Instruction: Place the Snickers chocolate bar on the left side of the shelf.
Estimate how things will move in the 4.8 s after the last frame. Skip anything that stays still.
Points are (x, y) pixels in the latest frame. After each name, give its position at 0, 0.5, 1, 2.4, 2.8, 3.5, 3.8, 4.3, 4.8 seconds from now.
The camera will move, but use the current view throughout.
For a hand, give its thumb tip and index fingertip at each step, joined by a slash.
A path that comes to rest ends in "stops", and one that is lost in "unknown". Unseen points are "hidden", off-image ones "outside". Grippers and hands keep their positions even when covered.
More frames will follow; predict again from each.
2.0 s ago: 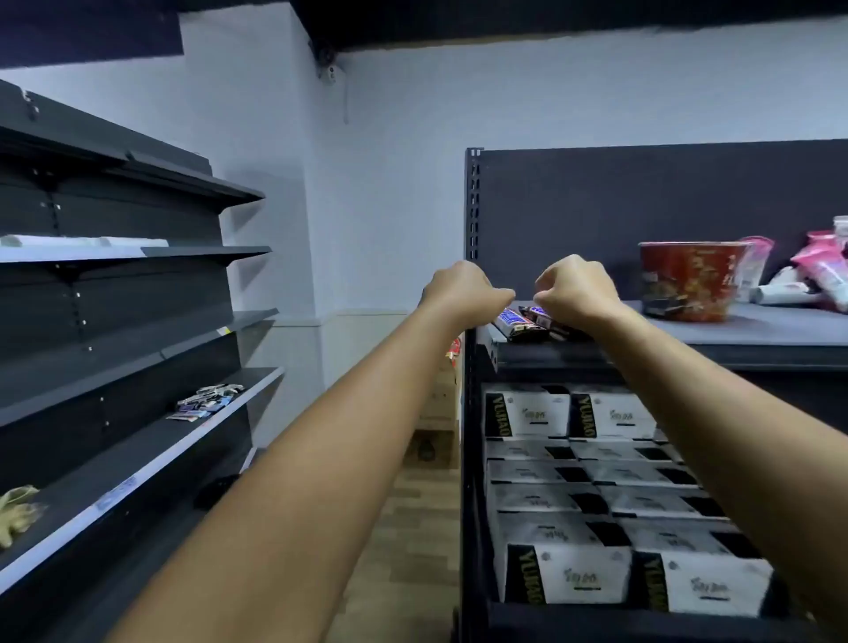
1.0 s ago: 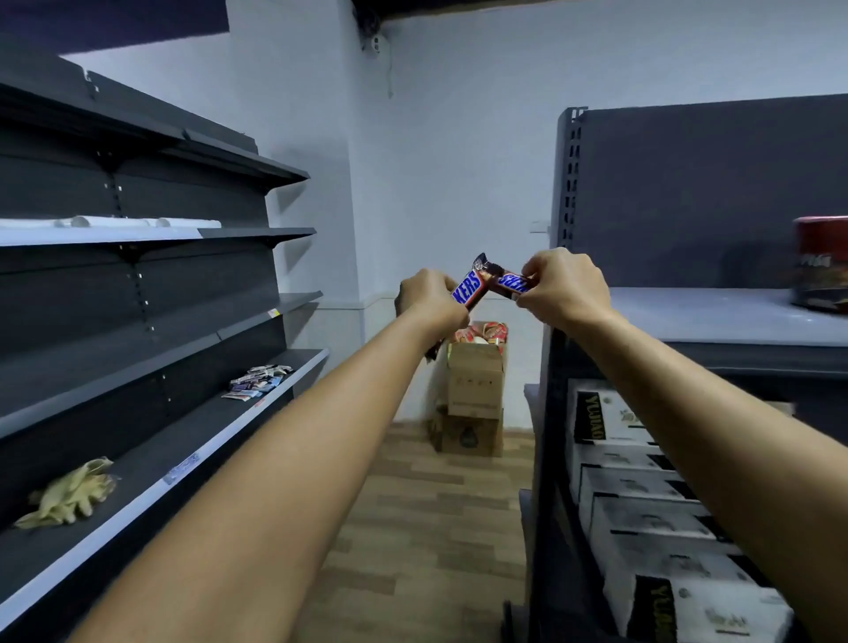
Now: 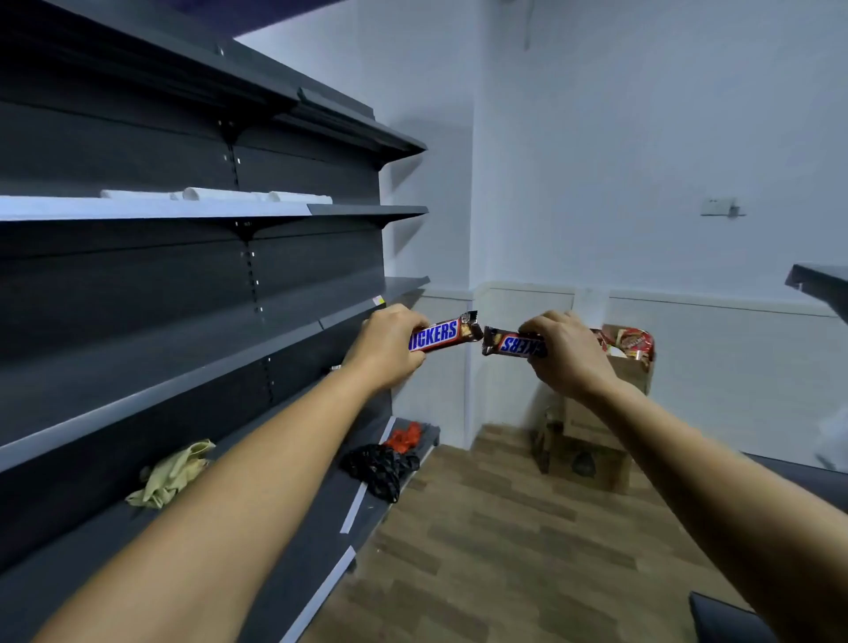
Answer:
brown Snickers bar: (429, 337) (397, 317) (366, 298) (267, 299) (251, 310) (241, 315) stops
brown Snickers bar: (531, 346) (470, 321) (414, 295) (296, 292) (276, 299) (269, 305) (268, 308) (261, 303) (258, 295)
left hand: (422, 348)/(429, 329) (390, 324)/(395, 310) (360, 303)/(364, 293) (265, 304)/(264, 295) (247, 313)/(247, 307) (236, 316)/(236, 312) (234, 319)/(235, 314) (244, 311)/(236, 305) (260, 303)/(253, 290)
right hand: (532, 344)/(522, 330) (471, 323)/(462, 312) (414, 297)/(409, 289) (297, 293)/(286, 286) (278, 300)/(266, 294) (273, 306)/(261, 300) (271, 309)/(259, 303) (263, 304)/(255, 295) (252, 294)/(261, 290)

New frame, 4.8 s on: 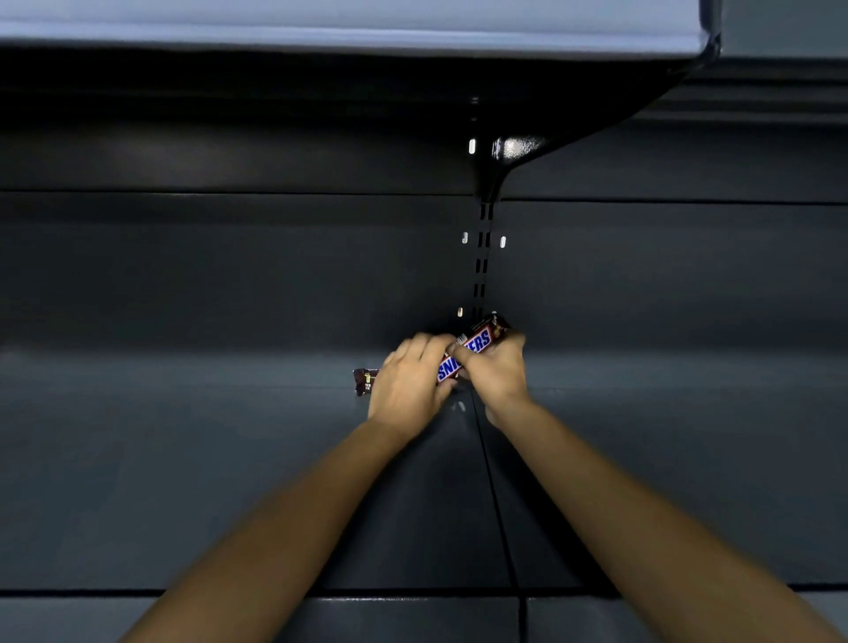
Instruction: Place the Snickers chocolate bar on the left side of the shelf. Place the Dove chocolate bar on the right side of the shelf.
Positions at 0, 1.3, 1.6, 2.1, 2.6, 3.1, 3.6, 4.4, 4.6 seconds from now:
brown Snickers bar: (465, 354) (412, 398) (408, 393) stops
left hand: (450, 381)/(449, 341) (391, 403)/(395, 380) (372, 398)/(373, 371) (363, 401)/(365, 377) (382, 390)/(382, 368) (524, 417)/(516, 402) (701, 481)/(676, 468) outside outside
right hand: (445, 347)/(485, 339) (444, 402)/(440, 382) (446, 396)/(439, 378) (432, 392)/(434, 376) (451, 398)/(457, 375) (571, 428)/(569, 409) (729, 486)/(709, 475) outside outside

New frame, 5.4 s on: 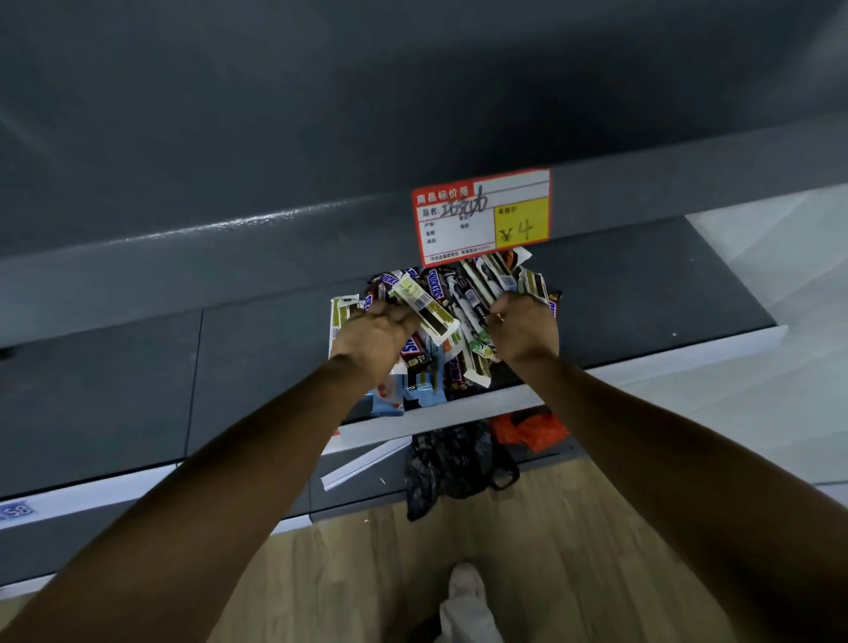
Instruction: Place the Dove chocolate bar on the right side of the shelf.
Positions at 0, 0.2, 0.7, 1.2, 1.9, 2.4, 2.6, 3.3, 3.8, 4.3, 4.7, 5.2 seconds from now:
brown Snickers bar: (412, 351) (412, 351) (413, 355) (372, 376) outside outside outside outside outside outside outside outside
white and yellow-green Dove bar: (425, 306) (425, 306) (427, 312) (459, 346) (212, 324) outside outside outside outside (9, 26) outside outside
left hand: (378, 352)/(416, 310) (386, 361)/(421, 317) (403, 349)/(421, 319) (376, 418)/(371, 375) outside outside outside outside outside outside outside outside
right hand: (495, 308)/(491, 314) (444, 316)/(446, 298) (435, 330)/(444, 311) (446, 352)/(460, 339) unknown

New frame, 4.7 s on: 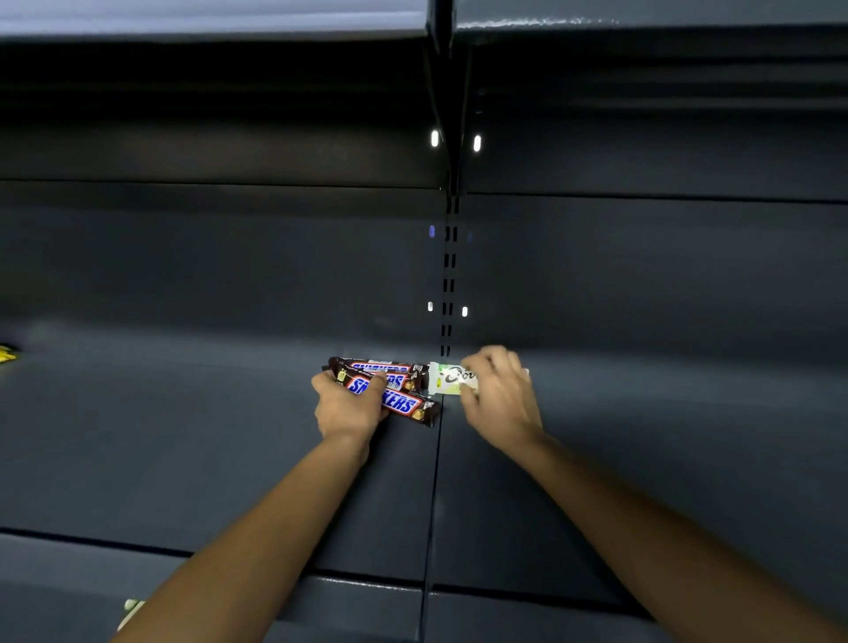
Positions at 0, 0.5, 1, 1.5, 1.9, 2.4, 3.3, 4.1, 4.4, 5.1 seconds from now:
left hand: (378, 372)/(343, 375) (339, 367)/(332, 381) (315, 370)/(325, 388) (326, 380)/(329, 375) (326, 380)/(315, 373) (376, 395)/(360, 370) (574, 515)/(560, 464) outside outside outside
right hand: (466, 389)/(467, 369) (413, 412)/(405, 386) (398, 398)/(394, 379) (402, 405)/(395, 386) (396, 404)/(395, 377) (457, 415)/(451, 390) (606, 518)/(594, 480) outside outside outside

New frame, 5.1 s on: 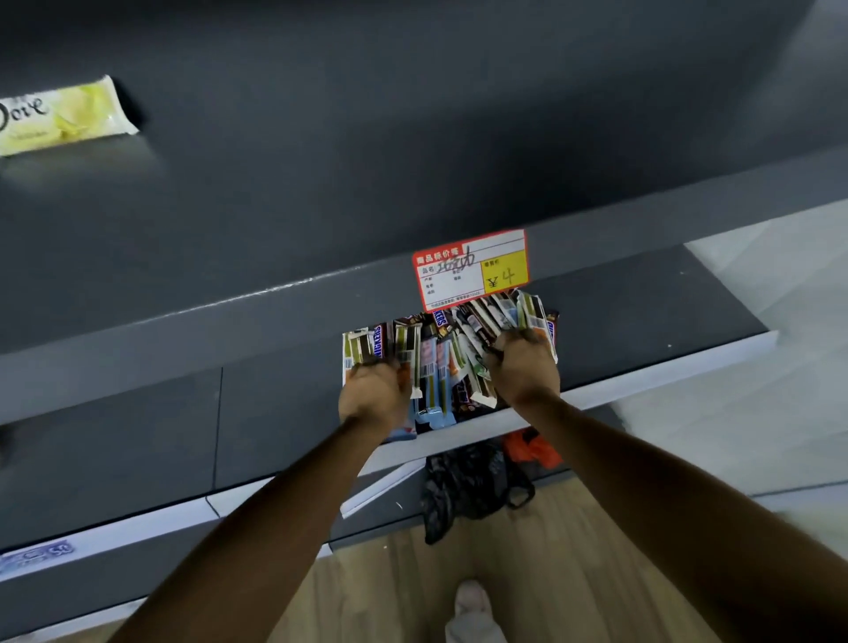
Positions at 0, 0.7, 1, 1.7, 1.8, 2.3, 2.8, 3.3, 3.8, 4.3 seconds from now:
brown Snickers bar: (378, 347) (382, 347) (386, 362) (362, 398) (361, 398) (328, 404) (248, 443) (29, 462) outside outside
brown Snickers bar: hidden hidden hidden hidden hidden (406, 357) (332, 417) (67, 511) outside outside
left hand: (410, 365)/(394, 371) (397, 365)/(374, 360) (402, 393)/(386, 385) (357, 430)/(354, 404) (351, 428)/(348, 404) (310, 431)/(310, 405) (201, 469)/(222, 432) outside outside outside
right hand: (493, 347)/(502, 346) (490, 337)/(493, 330) (492, 345)/(504, 328) (480, 352)/(492, 354) (485, 353)/(503, 352) (426, 373)/(423, 345) (356, 420)/(334, 398) (118, 496)/(82, 462) (11, 330)/outside (27, 169)/outside

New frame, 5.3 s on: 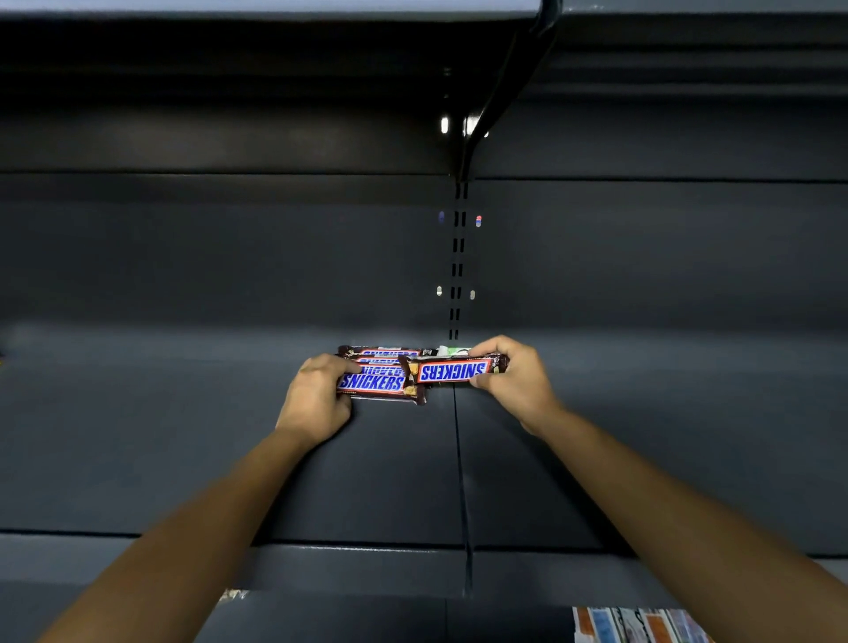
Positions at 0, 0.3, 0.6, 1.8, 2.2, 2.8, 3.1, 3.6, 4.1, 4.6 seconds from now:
brown Snickers bar: (454, 370) (454, 373) (450, 380) (380, 362) (365, 390) (367, 393) (369, 393) (374, 394) stops
left hand: (340, 396)/(355, 369) (360, 391)/(359, 365) (358, 387)/(353, 366) (361, 359)/(359, 354) (329, 376)/(322, 371) (335, 385)/(312, 360) (348, 400)/(345, 369) (350, 400)/(348, 361) (341, 383)/(345, 368) (345, 378)/(345, 358)
right hand: (471, 383)/(469, 357) (470, 384)/(468, 359) (465, 393)/(464, 366) (404, 399)/(405, 352) (405, 396)/(395, 364) (412, 389)/(421, 366) (415, 389)/(415, 368) (420, 388)/(422, 361) (419, 394)/(408, 375) (426, 392)/(426, 364)

